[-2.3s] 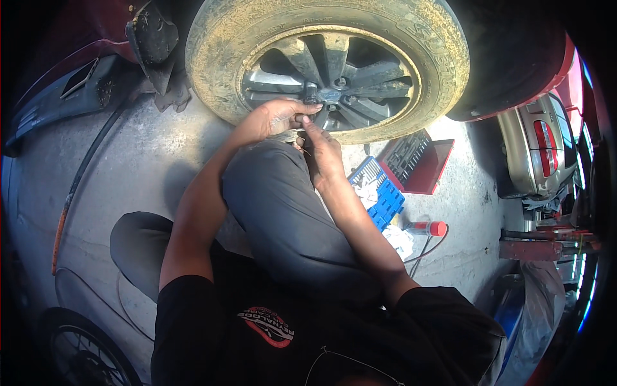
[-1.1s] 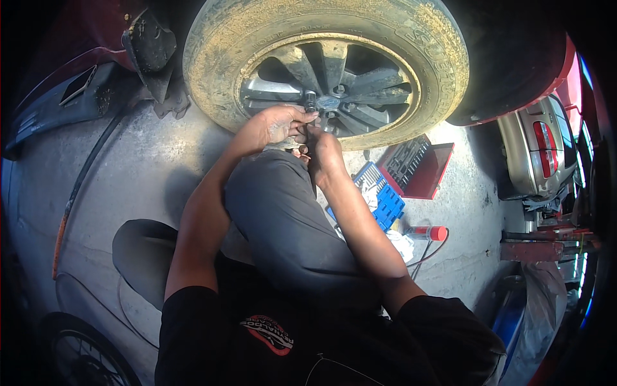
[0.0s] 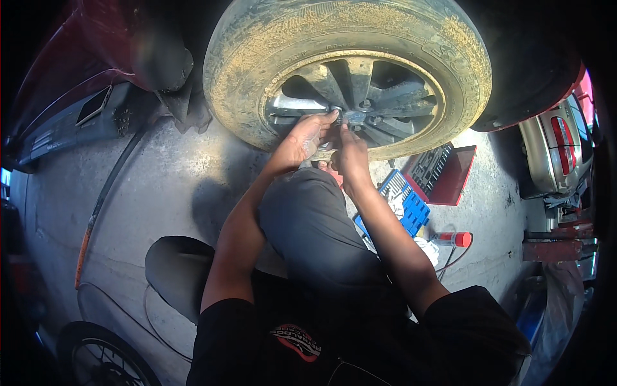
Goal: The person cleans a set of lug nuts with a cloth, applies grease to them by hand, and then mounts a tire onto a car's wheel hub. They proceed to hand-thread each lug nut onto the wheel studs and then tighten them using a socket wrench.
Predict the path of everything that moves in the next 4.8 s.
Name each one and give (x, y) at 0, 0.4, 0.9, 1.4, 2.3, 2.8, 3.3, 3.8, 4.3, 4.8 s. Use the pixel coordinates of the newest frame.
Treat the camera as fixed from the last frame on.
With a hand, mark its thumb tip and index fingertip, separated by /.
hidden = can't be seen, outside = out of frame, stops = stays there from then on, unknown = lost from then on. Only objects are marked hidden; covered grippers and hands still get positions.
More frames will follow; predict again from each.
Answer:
dark metal socket wrench: (336, 137) (338, 138) (350, 132) (340, 143) (338, 134) (335, 133) (352, 158) (365, 147) (369, 125) (368, 135)
left hand: (337, 111)/(342, 118) (334, 108)/(340, 121) (342, 110)/(346, 117) (325, 108)/(333, 121) (341, 109)/(348, 123) (336, 107)/(336, 120) (347, 131)/(355, 141) (337, 104)/(342, 114) (364, 113)/(373, 123) (370, 111)/(369, 128)
right hand: (347, 125)/(333, 138) (347, 125)/(331, 138) (362, 116)/(346, 123) (340, 120)/(327, 126) (348, 132)/(346, 146) (344, 126)/(338, 140) (359, 151)/(340, 160) (365, 151)/(355, 156) (373, 124)/(374, 122) (365, 144)/(367, 142)

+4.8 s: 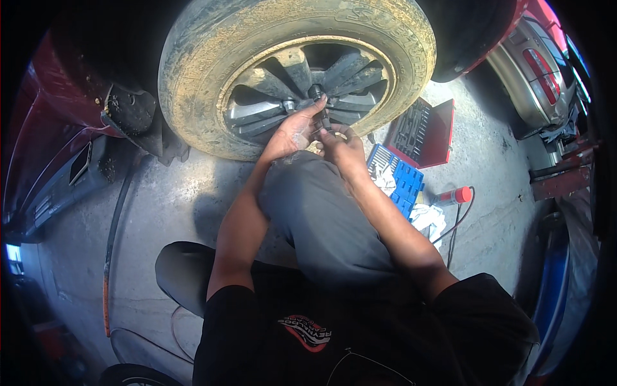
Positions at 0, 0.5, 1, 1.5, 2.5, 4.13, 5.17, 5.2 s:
dark metal socket wrench: (326, 121) (327, 128) (329, 123) (331, 126) (322, 118) (316, 121) (325, 138) (324, 138)
left hand: (321, 98)/(327, 114) (318, 99)/(324, 108) (324, 102)/(333, 106) (326, 97)/(334, 106) (317, 102)/(326, 107) (302, 126)/(311, 128) (315, 126)/(325, 133) (314, 126)/(324, 133)
right hand: (323, 130)/(327, 127) (338, 125)/(325, 126) (340, 123)/(332, 121) (339, 127)/(326, 125) (323, 103)/(318, 116) (322, 101)/(314, 119) (325, 141)/(319, 146) (323, 140)/(319, 144)

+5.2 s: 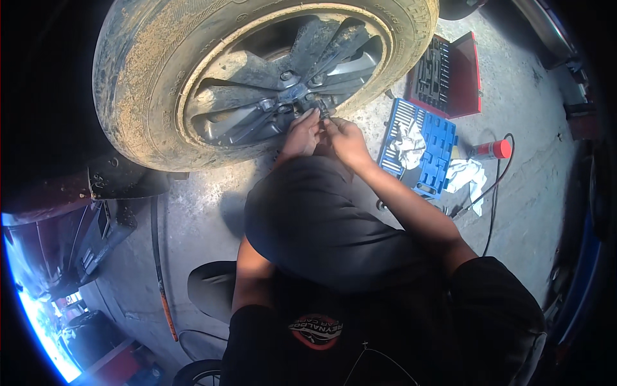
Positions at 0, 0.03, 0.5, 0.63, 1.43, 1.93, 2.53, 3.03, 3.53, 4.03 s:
dark metal socket wrench: (325, 118) (323, 117) (323, 110) (322, 110) (339, 116) (338, 118) stops
left hand: (309, 107)/(325, 110) (308, 107)/(323, 109) (309, 103)/(324, 101) (308, 100)/(321, 100) (327, 90)/(334, 95) (341, 106)/(334, 116) (325, 107)/(336, 109) (331, 105)/(334, 107) (330, 105)/(326, 107) (327, 100)/(326, 104)
right hand: (325, 122)/(321, 128) (322, 121)/(321, 125) (315, 118)/(324, 120) (316, 120)/(326, 121) (336, 128)/(344, 120) (345, 124)/(332, 130) (354, 122)/(342, 129) (343, 122)/(334, 128) (343, 117)/(327, 130) (338, 122)/(327, 132)

